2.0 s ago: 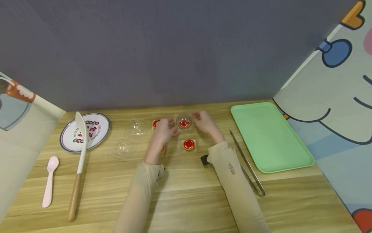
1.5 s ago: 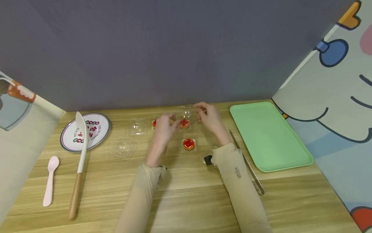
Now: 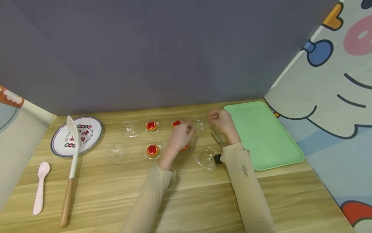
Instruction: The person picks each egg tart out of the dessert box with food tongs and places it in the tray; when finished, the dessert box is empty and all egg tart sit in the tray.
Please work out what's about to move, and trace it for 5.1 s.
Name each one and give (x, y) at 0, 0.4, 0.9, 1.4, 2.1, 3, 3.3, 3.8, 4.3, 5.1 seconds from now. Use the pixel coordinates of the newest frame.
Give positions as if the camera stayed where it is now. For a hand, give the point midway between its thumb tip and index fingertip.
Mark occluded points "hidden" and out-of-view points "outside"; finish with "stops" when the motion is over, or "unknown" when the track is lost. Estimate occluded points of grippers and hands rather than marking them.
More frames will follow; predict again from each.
metal food tongs: (219, 140) (219, 140) (219, 140) (219, 140) (225, 157) (237, 150) (234, 148) (217, 153) (210, 151) (201, 151)
left hand: (196, 128) (197, 128) (190, 126) (175, 138) (176, 143) (178, 142) stops
right hand: (211, 119) (213, 120) (213, 118) (214, 114) (240, 170) (257, 156) (256, 154) (242, 156) (232, 152) (225, 149)

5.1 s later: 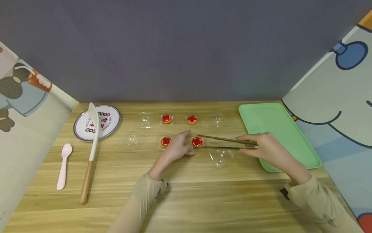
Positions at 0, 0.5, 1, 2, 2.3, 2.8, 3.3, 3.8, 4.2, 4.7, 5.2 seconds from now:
metal food tongs: (228, 143) (226, 142) (225, 143) (232, 143) (239, 141) (257, 136) (271, 136) (283, 136) (288, 136) stops
red-topped egg tart: (197, 142) (197, 140) (196, 140) (201, 138) (206, 133) (226, 124) (242, 121) (256, 121) (262, 123) stops
right hand: (240, 147) (239, 146) (237, 148) (243, 148) (251, 148) (270, 143) (284, 142) (296, 143) (301, 143) stops

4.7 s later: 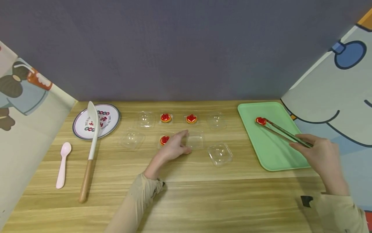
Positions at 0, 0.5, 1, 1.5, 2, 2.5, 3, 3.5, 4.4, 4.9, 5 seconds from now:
metal food tongs: (286, 135) (286, 134) (287, 133) (276, 131) (249, 134) (224, 140) (204, 141) (198, 141) (195, 141) stops
left hand: (191, 141) (191, 141) (191, 140) (187, 135) (162, 133) (160, 138) (161, 139) stops
right hand: (298, 141) (298, 141) (301, 141) (289, 138) (263, 140) (238, 143) (216, 145) (208, 146) (204, 145) stops

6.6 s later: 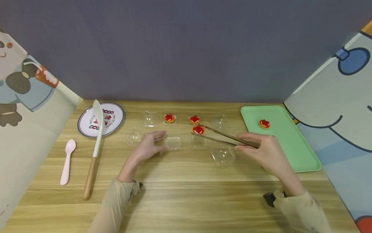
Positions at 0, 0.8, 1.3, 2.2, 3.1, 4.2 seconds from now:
metal food tongs: (226, 138) (253, 134) (272, 134) (297, 134) (302, 138) (302, 134)
red-topped egg tart: (198, 130) (225, 122) (243, 120) (273, 118) (282, 124) (281, 123)
right hand: (238, 144) (266, 141) (285, 141) (312, 142) (317, 147) (316, 142)

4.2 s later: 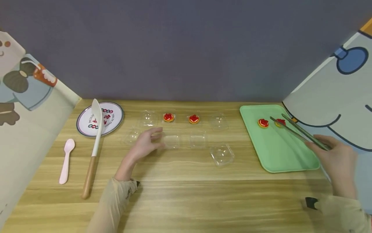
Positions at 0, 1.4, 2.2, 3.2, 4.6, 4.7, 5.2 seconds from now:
metal food tongs: (301, 133) (206, 120) (193, 118) (190, 120) (202, 120) (205, 120) (223, 126)
red-topped egg tart: (169, 117) (169, 117) (169, 117) (168, 121) (175, 117) (178, 117) (194, 119)
left hand: (164, 137) (163, 120) (163, 117) (162, 120) stops
right hand: (315, 141) (217, 122) (201, 118) (199, 121) (213, 122) (217, 123) (235, 130)

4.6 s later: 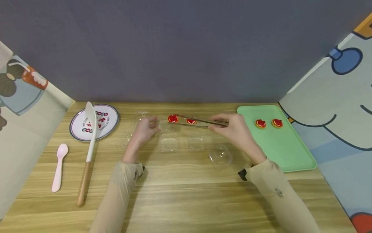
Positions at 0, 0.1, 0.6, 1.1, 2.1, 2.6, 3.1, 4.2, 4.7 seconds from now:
metal food tongs: (200, 122) (203, 123) (221, 128) (242, 133) (274, 150) (291, 156) (298, 162) (297, 159) (277, 146)
red-topped egg tart: (173, 119) (175, 119) (192, 122) (210, 124) (241, 133) (260, 138) (267, 143) stops
right hand: (211, 124) (215, 125) (233, 131) (255, 140) (290, 157) (307, 165) (315, 171) (313, 169) (292, 153)

